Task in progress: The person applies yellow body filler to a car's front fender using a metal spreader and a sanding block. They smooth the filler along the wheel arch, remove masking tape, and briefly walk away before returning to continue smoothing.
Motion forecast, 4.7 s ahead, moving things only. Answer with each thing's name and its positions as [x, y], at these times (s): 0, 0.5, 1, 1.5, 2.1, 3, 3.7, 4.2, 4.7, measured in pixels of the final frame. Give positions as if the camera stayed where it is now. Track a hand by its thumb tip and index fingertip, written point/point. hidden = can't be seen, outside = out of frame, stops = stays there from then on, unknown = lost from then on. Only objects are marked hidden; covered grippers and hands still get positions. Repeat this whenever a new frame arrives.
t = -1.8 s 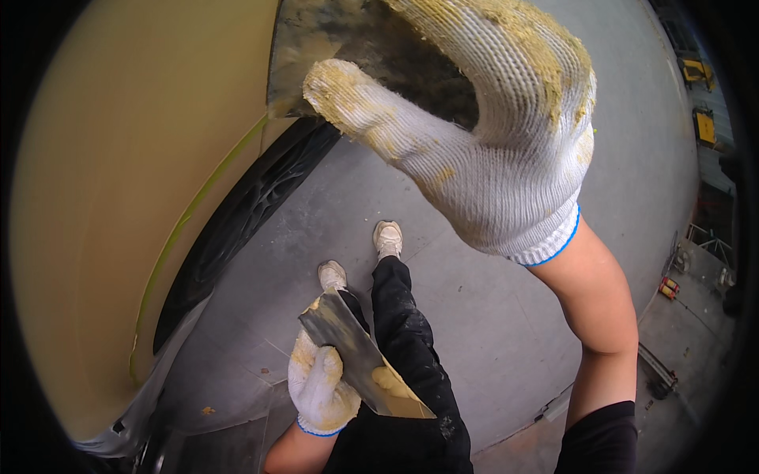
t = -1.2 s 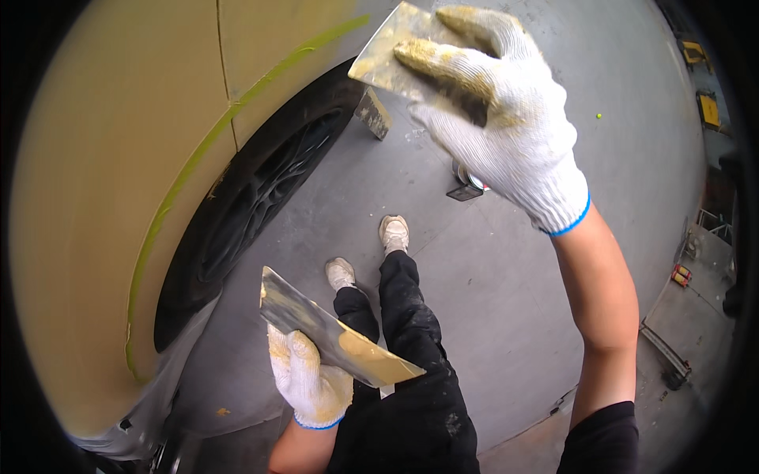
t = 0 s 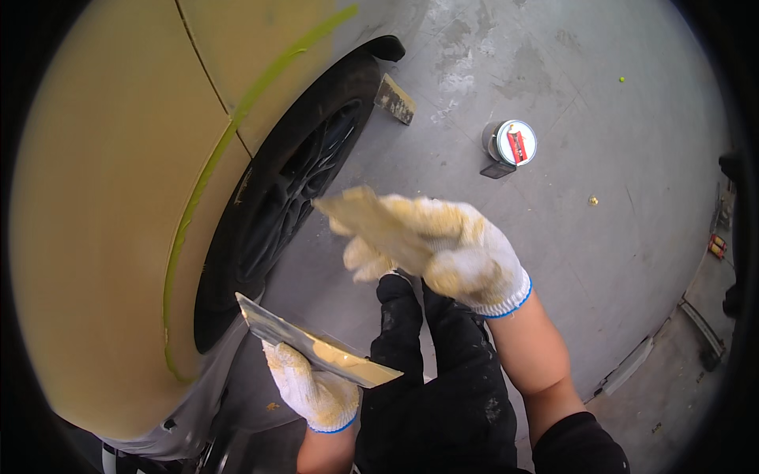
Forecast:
yellow filler-coated spreader: [377, 230] [404, 274] [399, 290] [285, 404] [274, 416] [272, 417] [275, 418] [278, 422] [291, 431]
dark steel spreader: [312, 344] [356, 362] [403, 363] [294, 433] [280, 440] [278, 440] [280, 441] [282, 445] [289, 445]
yellow-green masking tape strip: [216, 156] [216, 156] [216, 156] [216, 156] [216, 156] [222, 269] [208, 267] [205, 279] [379, 115]
left hand: [275, 352]/[286, 328] [319, 356]/[329, 327] [379, 368]/[391, 343] [277, 433]/[283, 415] [267, 440]/[268, 425] [264, 440]/[265, 426] [264, 442]/[266, 427] [267, 443]/[271, 428] [274, 441]/[285, 427]
right hand: [404, 284]/[357, 223] [415, 299]/[397, 257] [410, 310]/[400, 298] [266, 364]/[264, 354] [211, 358]/[210, 360] [212, 359]/[211, 356] [204, 359]/[204, 354] [209, 369]/[213, 374] [455, 377]/[462, 370]

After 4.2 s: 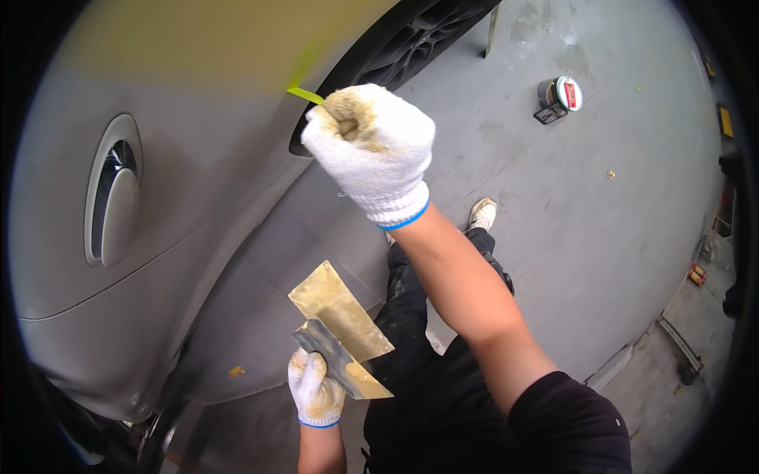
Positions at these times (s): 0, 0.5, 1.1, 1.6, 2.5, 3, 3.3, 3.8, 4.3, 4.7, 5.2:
yellow filler-coated spreader: [340, 313] [371, 323] [435, 325] [599, 396] [455, 280] [443, 154] outside outside outside [352, 28] [381, 123]
dark steel spreader: [340, 360] [356, 355] [403, 349] [569, 399] [428, 333] [331, 265] [317, 240] [317, 228] [314, 215] [310, 190] [320, 167]
yellow-green masking tape strip: [305, 71] [504, 19] [606, 150] [551, 168] [442, 205] [372, 177] [353, 186] [357, 201] [343, 218] [344, 195] [366, 147]
left hand: [313, 356]/[321, 329] [334, 345]/[353, 322] [389, 329]/[410, 325] [579, 383]/[580, 383] [431, 322]/[427, 317] [321, 249]/[340, 246] [301, 225]/[314, 216] [301, 207]/[319, 208] [303, 196]/[318, 203] [299, 172]/[314, 181] [310, 149]/[325, 160]
right hand: [325, 112]/[336, 116] [644, 116]/[643, 118] [662, 305]/[657, 308] [582, 383]/[586, 377] [471, 306]/[464, 297] [434, 170]/[445, 162] outside outside outside [357, 45]/[360, 39] [392, 131]/[377, 119]

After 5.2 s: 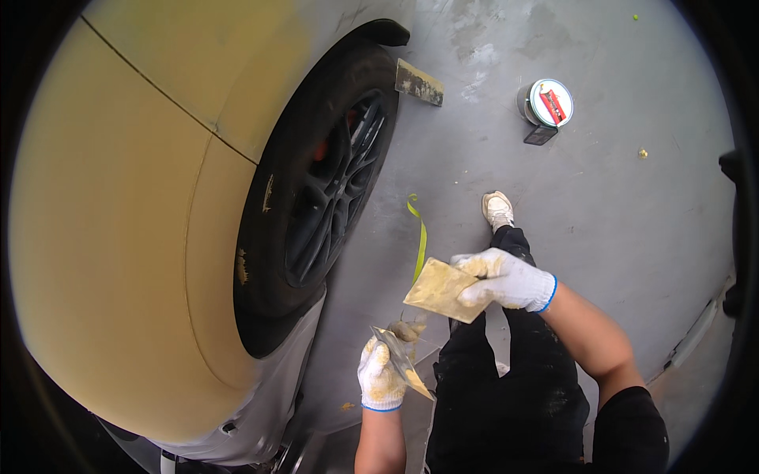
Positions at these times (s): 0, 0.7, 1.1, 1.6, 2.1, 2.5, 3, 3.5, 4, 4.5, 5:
yellow filler-coated spreader: [448, 290] [313, 116] [291, 118] [287, 101] [318, 76] [416, 173] [479, 343] [410, 385] [424, 381] [472, 369] [676, 312]
dark steel spreader: [401, 363] [435, 343] [434, 346] [433, 344] [439, 346] [425, 360] [398, 393] [379, 421] [375, 422] [377, 431] [418, 463]
yellow-green masking tape strip: [421, 239] hidden hidden hidden [439, 283] [439, 281] [387, 331] [377, 379] [361, 393] [377, 409] [468, 445]
left hand: [381, 347]/[401, 347] [409, 328]/[427, 321] [410, 332]/[427, 313] [410, 330]/[431, 327] [413, 326]/[434, 330] [399, 343]/[424, 352] [375, 384]/[390, 377] [365, 422]/[368, 408] [364, 425]/[365, 410] [363, 434]/[367, 423] [392, 473]/[399, 462]
right hand: [466, 302]/[441, 280] [326, 169]/[302, 119] [301, 176]/[294, 99] [305, 158]/[275, 128] [338, 128]/[298, 83] [432, 213]/[415, 163] [477, 352]/[475, 323] [407, 392]/[409, 377] [422, 386]/[423, 374] [473, 379]/[474, 362] [675, 314]/[669, 304]

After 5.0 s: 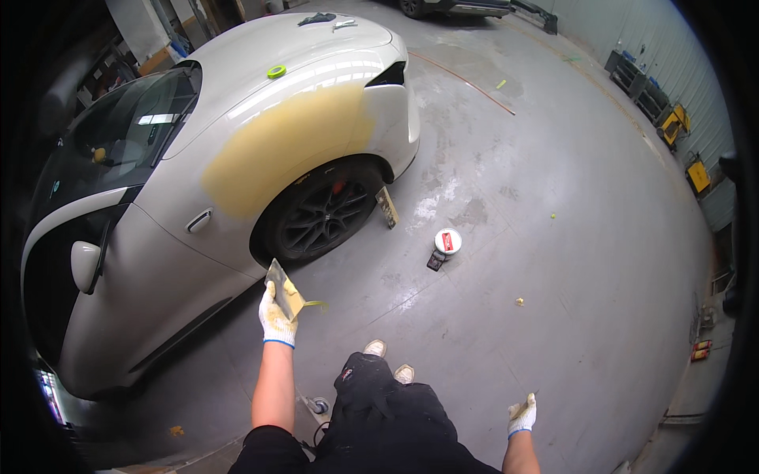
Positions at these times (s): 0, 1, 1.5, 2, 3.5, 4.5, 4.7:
yellow filler-coated spreader: [533, 396] [619, 255] [634, 208] hidden [510, 40] [432, 15] [400, 2]
dark steel spreader: [285, 290] [543, 169] [565, 147] [572, 112] [491, 38] [387, 4] [372, 8]
yellow-green masking tape strip: [315, 305] [565, 188] [579, 153] [588, 130] [510, 48] [404, 9] [392, 10]
left hand: [270, 281]/[280, 276] [536, 157]/[541, 159] [558, 140]/[559, 140] [569, 109]/[568, 107] [489, 36]/[486, 35] [382, 3]/[382, 3] [368, 7]/[368, 7]
right hand: [529, 392]/[526, 393] [608, 337]/[604, 343] [631, 212]/[631, 214] [633, 209]/[633, 211] [510, 42]/[510, 42] [432, 16]/[435, 17] [401, 4]/[401, 2]

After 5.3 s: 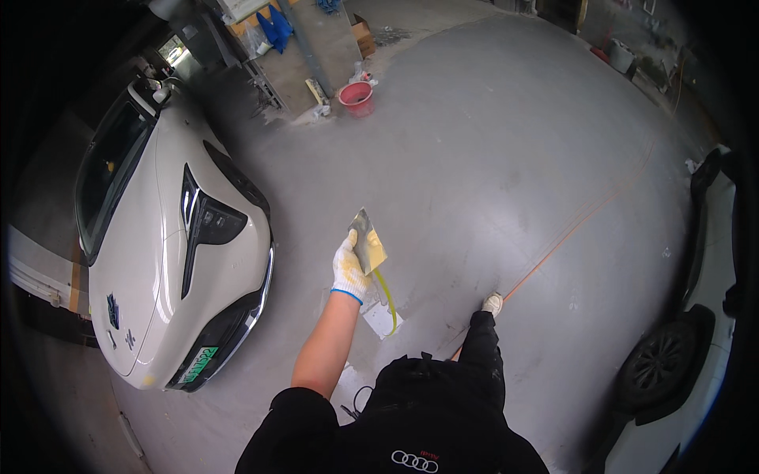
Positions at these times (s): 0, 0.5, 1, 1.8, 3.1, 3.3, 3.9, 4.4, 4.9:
yellow filler-coated spreader: [583, 289] [615, 180] [610, 111] [590, 40] [621, 24] [624, 23] [636, 17] [631, 35] [625, 26]
dark steel spreader: [368, 242] [431, 136] [498, 69] [561, 17] [597, 12] [590, 13] [582, 16] [601, 19] [612, 16]
yellow-green masking tape strip: [389, 301] hidden hidden [553, 70] [602, 42] [613, 43] [631, 33] [625, 52] [623, 53]
left hand: [350, 232]/[362, 231] [416, 130]/[423, 129] [488, 63]/[493, 65] [563, 14]/[561, 17] [597, 10]/[598, 12] [589, 10]/[591, 12] [579, 14]/[582, 15] [599, 16]/[601, 19] [611, 14]/[609, 14]
right hand: [493, 439]/[499, 437] [607, 188]/[615, 185] [605, 205]/[607, 208] [593, 35]/[583, 39] [620, 20]/[617, 22] [622, 19]/[621, 21] [634, 14]/[634, 15] [629, 33]/[631, 33] [625, 25]/[624, 25]

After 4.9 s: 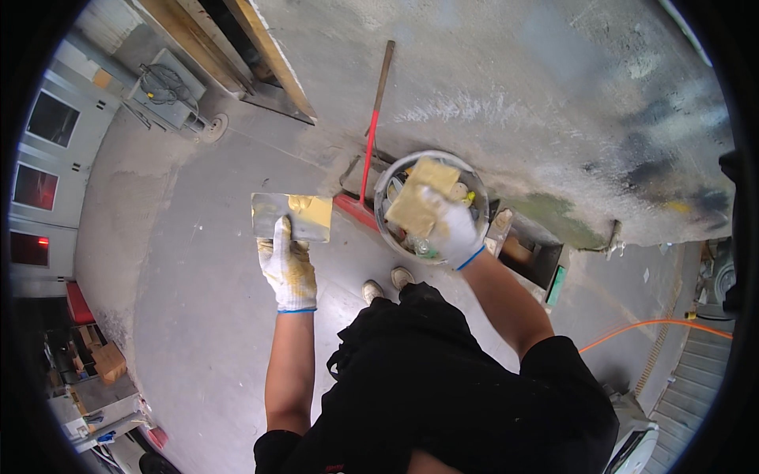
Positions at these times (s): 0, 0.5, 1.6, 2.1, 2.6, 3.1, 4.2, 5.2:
yellow filler-coated spreader: [422, 197] [346, 169] [337, 189] [376, 166] [465, 185] [536, 220] [213, 347] [177, 445]
dark steel spreader: [292, 217] [295, 199] [273, 213] [339, 203] [449, 213] [428, 181] [268, 365] outside
left hand: [280, 220]/[273, 207] [299, 206]/[280, 185] [263, 218]/[255, 203] [349, 208]/[333, 197] [443, 217]/[439, 202] [433, 182]/[424, 174] [249, 353]/[268, 357] outside
right hand: [429, 187]/[420, 178] [341, 163]/[338, 159] [358, 191]/[333, 177] [384, 158]/[377, 157] [462, 180]/[454, 184] [533, 213]/[532, 210] [217, 355]/[214, 349] [173, 446]/[175, 444]

